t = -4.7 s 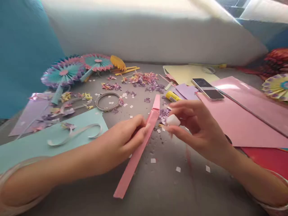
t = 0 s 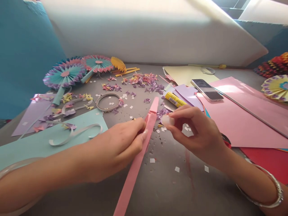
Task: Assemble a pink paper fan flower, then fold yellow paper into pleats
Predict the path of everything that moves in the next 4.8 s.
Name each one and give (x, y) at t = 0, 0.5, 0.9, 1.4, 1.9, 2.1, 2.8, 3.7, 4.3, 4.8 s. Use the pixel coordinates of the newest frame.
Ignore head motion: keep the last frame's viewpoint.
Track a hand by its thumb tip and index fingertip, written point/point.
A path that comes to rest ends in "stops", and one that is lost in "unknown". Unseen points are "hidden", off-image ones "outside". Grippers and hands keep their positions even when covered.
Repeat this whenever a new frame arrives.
pink pleated paper fan: (150, 125) (144, 117) (141, 113) (138, 109) (142, 112) (146, 116) (145, 114) (144, 120) (145, 120) (138, 112)
small white glue piece: (167, 121) (155, 140) (149, 148) (159, 133) (157, 122) (154, 125) (153, 129) (153, 126) (151, 128) (153, 129)
right hand: (169, 126)/(172, 123) (159, 144)/(149, 136) (154, 154)/(143, 150) (159, 139)/(156, 134) (157, 127)/(157, 121) (156, 131)/(155, 127) (155, 133)/(154, 125) (156, 128)/(155, 120) (151, 137)/(156, 135) (157, 135)/(152, 131)

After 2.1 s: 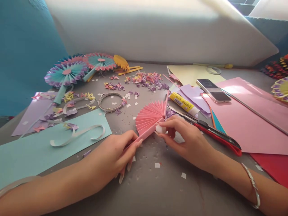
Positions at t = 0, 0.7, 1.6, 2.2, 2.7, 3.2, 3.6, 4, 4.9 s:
pink pleated paper fan: (152, 118) (150, 116) (150, 122) (152, 122) (144, 114) (146, 116) stops
small white glue piece: (160, 128) (159, 132) (161, 130) (158, 132) (159, 133) (184, 140) stops
yellow glue stick: (184, 104) (184, 104) (184, 104) (184, 104) (184, 104) (184, 104) (184, 104) (193, 96) (209, 78)
left hand: (142, 141)/(136, 150) (137, 142)/(132, 144) (144, 143)/(132, 154) (145, 150)/(135, 160) (138, 136)/(130, 142) (139, 139)/(131, 146) (139, 140)/(130, 146) (139, 139)/(130, 145) (136, 137)/(128, 143)
right hand: (162, 134)/(161, 130) (160, 136)/(160, 128) (163, 131)/(162, 124) (157, 140)/(163, 140) (163, 139)/(158, 135) (185, 147)/(178, 137) (185, 101)/(190, 99) (181, 95)/(185, 93) (199, 75)/(197, 79)

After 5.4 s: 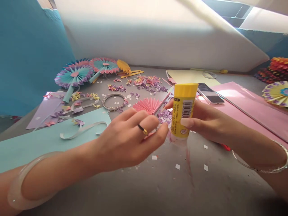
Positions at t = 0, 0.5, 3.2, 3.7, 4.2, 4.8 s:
pink pleated paper fan: (149, 107) (149, 107) (149, 107) (149, 107) (147, 113) (144, 110)
small white glue piece: (178, 136) (178, 136) (178, 136) (178, 136) (178, 136) (178, 130)
yellow glue stick: (183, 112) (206, 113) hidden hidden hidden hidden
small lilac paper flower cutout: hidden (167, 136) (158, 132) (162, 138) (188, 112) (186, 112)
left hand: (158, 131)/(164, 127) (160, 138)/(158, 144) (148, 127)/(152, 134) (152, 134)/(145, 140) (140, 141)/(127, 146) (139, 131)/(131, 137)
right hand: (176, 123)/(169, 114) (197, 120)/(185, 118) (202, 137)/(198, 124) (185, 142)/(175, 148) (204, 114)/(197, 119) (173, 132)/(184, 137)

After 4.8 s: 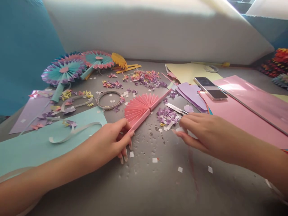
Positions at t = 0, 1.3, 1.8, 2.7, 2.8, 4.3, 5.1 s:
pink pleated paper fan: (141, 110) (143, 111) (144, 114) (147, 115) (147, 115) (148, 114) (151, 117)
small white glue piece: (180, 130) (154, 126) (157, 129) (151, 130) (149, 130) (152, 126) (156, 127)
left hand: (136, 132)/(129, 139) (133, 134)/(126, 138) (137, 134)/(131, 139) (142, 136)/(132, 146) (144, 136)/(135, 147) (145, 131)/(136, 145) (148, 137)/(140, 152)
right hand: (174, 133)/(187, 138) (156, 126)/(156, 129) (154, 126)/(158, 128) (153, 135)/(150, 131) (153, 137)/(149, 137) (157, 134)/(150, 131) (149, 134)/(159, 134)

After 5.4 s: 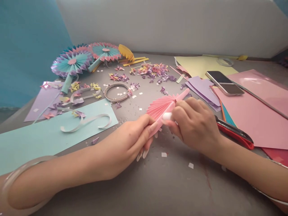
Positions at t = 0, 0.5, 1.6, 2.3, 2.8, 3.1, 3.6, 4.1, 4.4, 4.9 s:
pink pleated paper fan: (163, 107) (162, 106) (165, 101) (162, 100) (161, 100) (161, 99) (160, 98) (164, 98) (165, 100) (162, 98)
small white glue piece: (167, 117) (169, 112) (164, 117) (160, 118) (160, 116) (161, 116) (161, 116) (178, 100) (174, 102) (163, 112)
left hand: (159, 125)/(151, 142) (160, 128)/(155, 137) (157, 125)/(150, 144) (156, 129)/(154, 145) (157, 131)/(155, 145) (157, 130)/(154, 145) (157, 129)/(155, 142) (157, 128)/(155, 141) stops
right hand: (161, 125)/(169, 125) (164, 115)/(172, 118) (161, 120)/(167, 123) (156, 124)/(162, 124) (155, 122)/(162, 123) (155, 122)/(162, 123) (156, 123)/(162, 124) (181, 96)/(188, 111) (174, 102)/(181, 114) (164, 111)/(172, 118)

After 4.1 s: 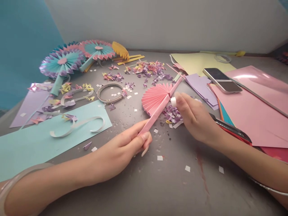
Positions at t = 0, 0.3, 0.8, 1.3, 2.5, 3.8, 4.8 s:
pink pleated paper fan: (159, 100) (160, 101) (157, 99) (166, 99) (161, 97) (168, 98) (163, 96)
small white glue piece: (174, 101) (170, 103) (159, 114) (161, 115) (151, 131) (149, 132) (162, 126)
left hand: (152, 132)/(150, 145) (153, 133)/(152, 146) (153, 133)/(152, 144) (153, 129)/(155, 135) (141, 117)/(175, 124) (141, 118)/(166, 116) (147, 123)/(155, 111)
right hand: (177, 97)/(185, 113) (169, 103)/(178, 115) (160, 113)/(168, 119) (160, 115)/(167, 123) (150, 131)/(158, 134) (147, 138)/(156, 137) (163, 128)/(155, 134)

